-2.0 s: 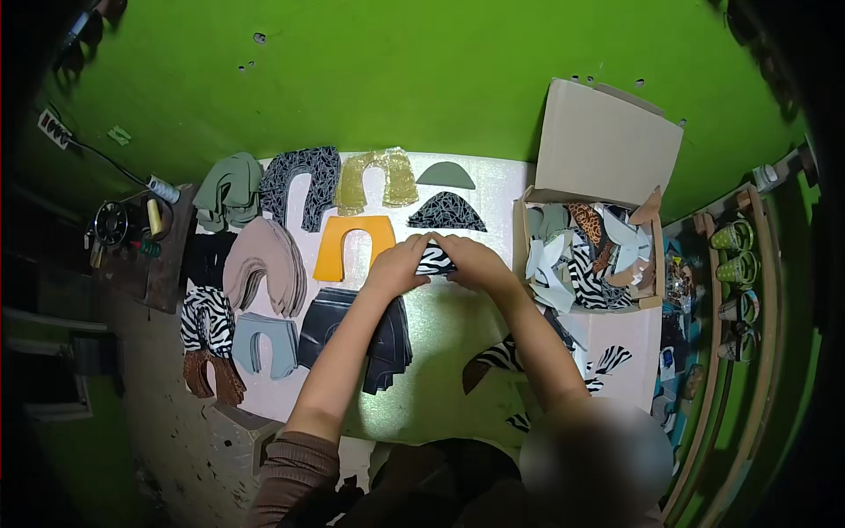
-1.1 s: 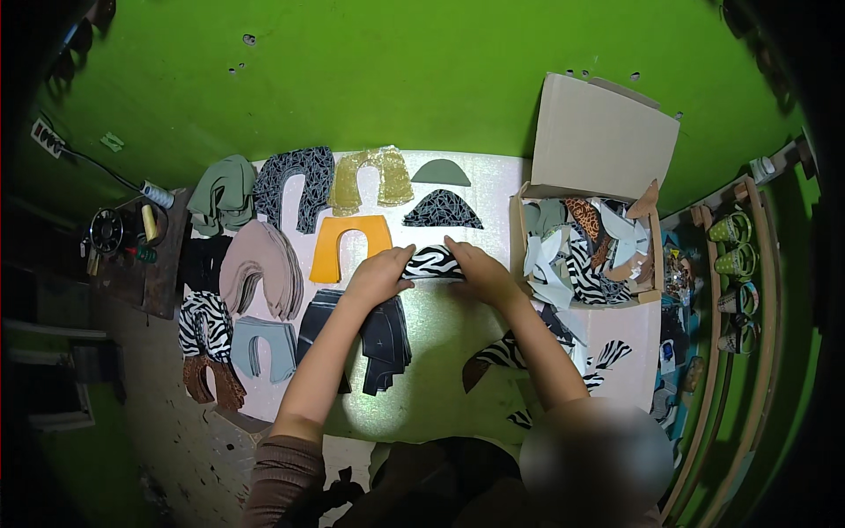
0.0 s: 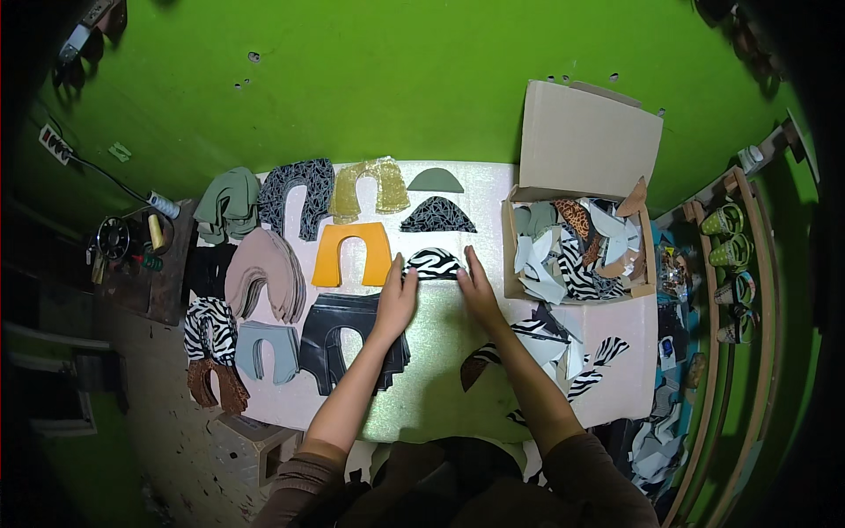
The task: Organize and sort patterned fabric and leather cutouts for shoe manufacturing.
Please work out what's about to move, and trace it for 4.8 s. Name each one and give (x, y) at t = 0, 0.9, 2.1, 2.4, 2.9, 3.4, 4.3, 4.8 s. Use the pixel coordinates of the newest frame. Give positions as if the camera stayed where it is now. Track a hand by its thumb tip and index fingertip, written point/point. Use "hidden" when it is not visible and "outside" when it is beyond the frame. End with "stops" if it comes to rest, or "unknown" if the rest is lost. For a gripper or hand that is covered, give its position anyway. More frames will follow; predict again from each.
black leather half-moon cutout: hidden hidden (576, 338) (560, 348) (503, 346) (447, 306) stops
left hand: (408, 267)/(397, 256) (452, 317)/(446, 286) (521, 361)/(515, 338) (540, 361)/(527, 338) (476, 347)/(466, 335) (431, 330)/(427, 313) (441, 336)/(429, 313) (510, 387)/(508, 360)
right hand: (461, 268)/(469, 246) (458, 315)/(463, 279) (584, 319)/(562, 323) (559, 349)/(549, 338) (520, 359)/(518, 327) (465, 315)/(463, 294) (454, 330)/(455, 305) (527, 378)/(526, 359)

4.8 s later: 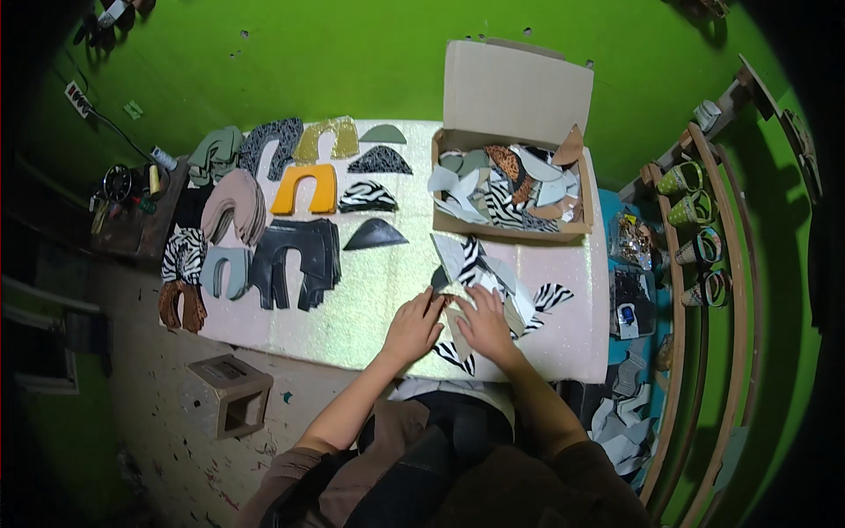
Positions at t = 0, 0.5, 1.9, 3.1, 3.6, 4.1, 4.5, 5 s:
leopard-print half-moon cutout: hidden hidden hidden (401, 290) (360, 297) (362, 300) (369, 314) (368, 309)
left hand: (441, 326)/(439, 297) (468, 324)/(464, 296) (439, 306)/(435, 283) (388, 293)/(399, 287) (348, 302)/(359, 299) (350, 305)/(364, 305) (356, 310)/(370, 314) (354, 328)/(370, 314)
right hand: (459, 318)/(458, 298) (493, 304)/(496, 281) (463, 261)/(466, 249) (405, 306)/(406, 298) (425, 277)/(428, 275) (359, 327)/(357, 316) (368, 321)/(367, 302) (364, 326)/(364, 311)

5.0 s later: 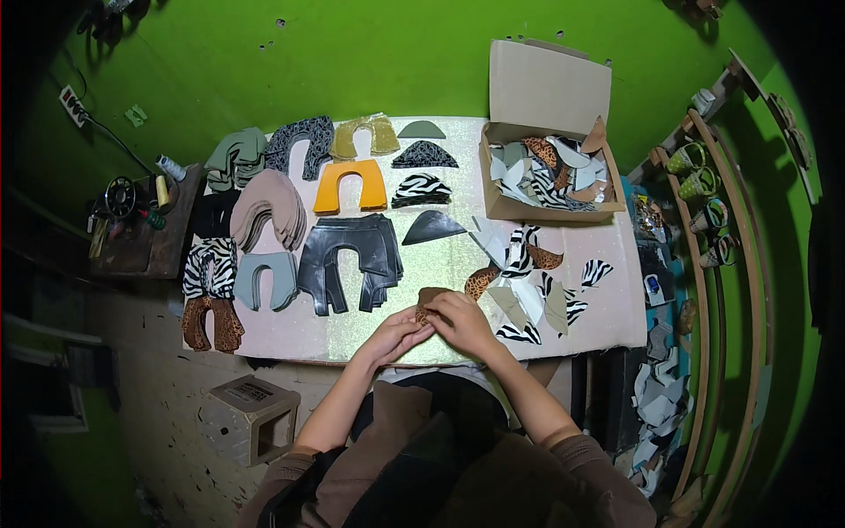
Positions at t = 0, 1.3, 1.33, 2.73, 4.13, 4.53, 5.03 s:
leopard-print half-moon cutout: (433, 301) (417, 301) (416, 300) (387, 281) (391, 278) (425, 266) (436, 263)
leopard-print half-moon cutout: hidden hidden hidden (424, 263) (424, 266) (441, 265) hidden
left hand: (420, 322)/(432, 307) (418, 313)/(422, 310) (417, 313)/(421, 311) (367, 282)/(373, 279) (382, 276)/(384, 275) (408, 279)/(408, 277) (427, 282)/(424, 256)
right hand: (432, 318)/(431, 303) (426, 306)/(427, 299) (425, 306)/(426, 299) (423, 277)/(420, 268) (428, 258)/(432, 247) (433, 266)/(430, 256) (442, 270)/(442, 248)

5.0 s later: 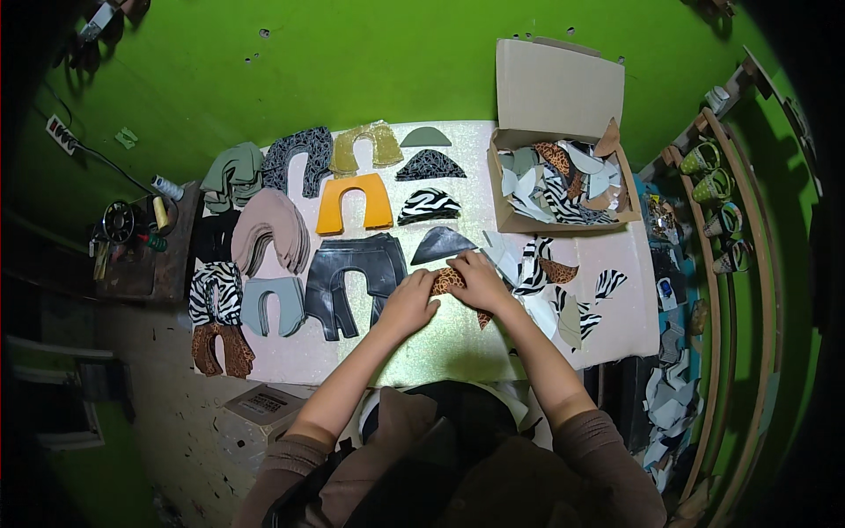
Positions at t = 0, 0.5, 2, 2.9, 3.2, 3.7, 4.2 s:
leopard-print half-moon cutout: (483, 318) (483, 318) (453, 280) (432, 281) (432, 281) (432, 281) hidden
leopard-print half-moon cutout: (557, 272) (557, 272) (557, 272) (547, 266) (552, 270) (503, 273) (446, 277)
left hand: (438, 301)/(434, 274) (434, 291)/(439, 269) (433, 282)/(426, 281) (517, 284)/(514, 268) (530, 286)/(522, 270) (486, 284)/(480, 281) (422, 283)/(422, 272)
right hand: (452, 287)/(452, 263) (449, 293)/(446, 268) (463, 279)/(462, 273) (542, 268)/(541, 253) (546, 273)/(547, 266) (503, 270)/(504, 268) (455, 279)/(467, 276)

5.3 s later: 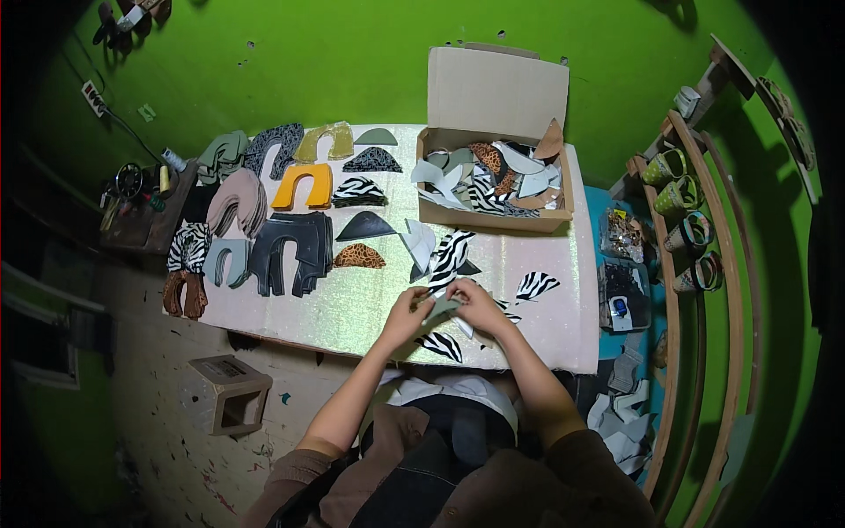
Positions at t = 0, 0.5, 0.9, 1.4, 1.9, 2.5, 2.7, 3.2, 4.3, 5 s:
olive half-moon cutout with tan back: (441, 306) (437, 296) (445, 294) (443, 293) (457, 286) (390, 220) (380, 161) (381, 145) (377, 136) (377, 136)
olive half-moon cutout with tan back: (479, 320) (479, 320) (478, 321) (488, 297) (465, 282) (389, 214) (377, 155) (378, 139) stops
left hand: (432, 302)/(426, 291) (431, 300)/(431, 298) (434, 300)/(436, 289) (435, 301)/(437, 288) (444, 290)/(453, 287) (381, 224)/(381, 215) (369, 174)/(362, 159) (368, 149)/(364, 140) (397, 255)/(398, 248) (418, 277)/(410, 255)
right hand: (458, 310)/(449, 299) (484, 303)/(481, 288) (482, 314)/(480, 295) (489, 296)/(491, 283) (452, 309)/(451, 293) (400, 214)/(398, 202) (388, 158)/(389, 147) (395, 142)/(391, 135) (398, 241)/(393, 235) (420, 267)/(420, 250)

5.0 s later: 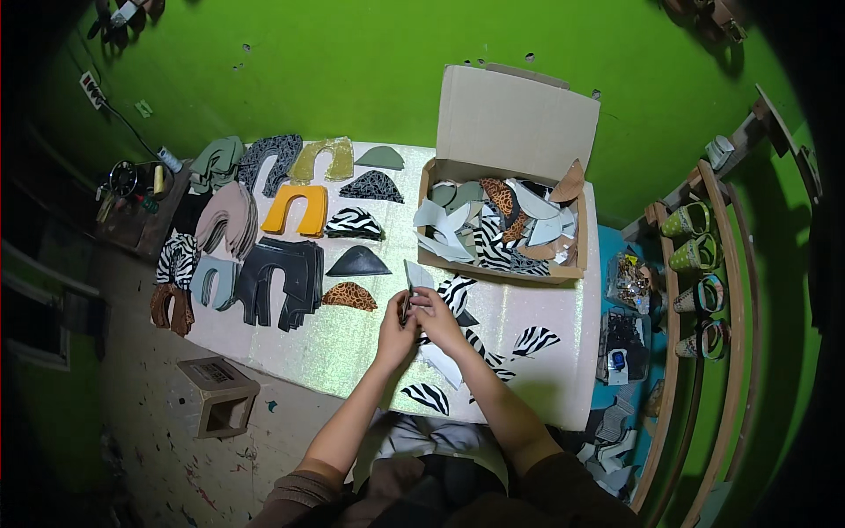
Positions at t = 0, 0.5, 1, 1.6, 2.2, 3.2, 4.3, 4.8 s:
zebra-print half-moon cutout: (407, 306) (410, 313) (368, 267) (353, 219) (352, 221) (352, 221) hidden hidden
zebra-print half-moon cutout: hidden hidden hidden hidden hidden (434, 310) (354, 221) (358, 224)
left hand: (411, 317)/(405, 293) (396, 315)/(395, 305) (361, 280)/(355, 262) (345, 233)/(342, 216) (387, 290)/(391, 272) (427, 309)/(417, 286) (340, 235)/(337, 217) (345, 243)/(343, 222)
right hand: (414, 309)/(416, 289) (414, 317)/(419, 305) (388, 280)/(390, 259) (368, 234)/(371, 219) (410, 307)/(409, 295) (446, 316)/(442, 299) (366, 235)/(367, 214) (363, 242)/(371, 222)

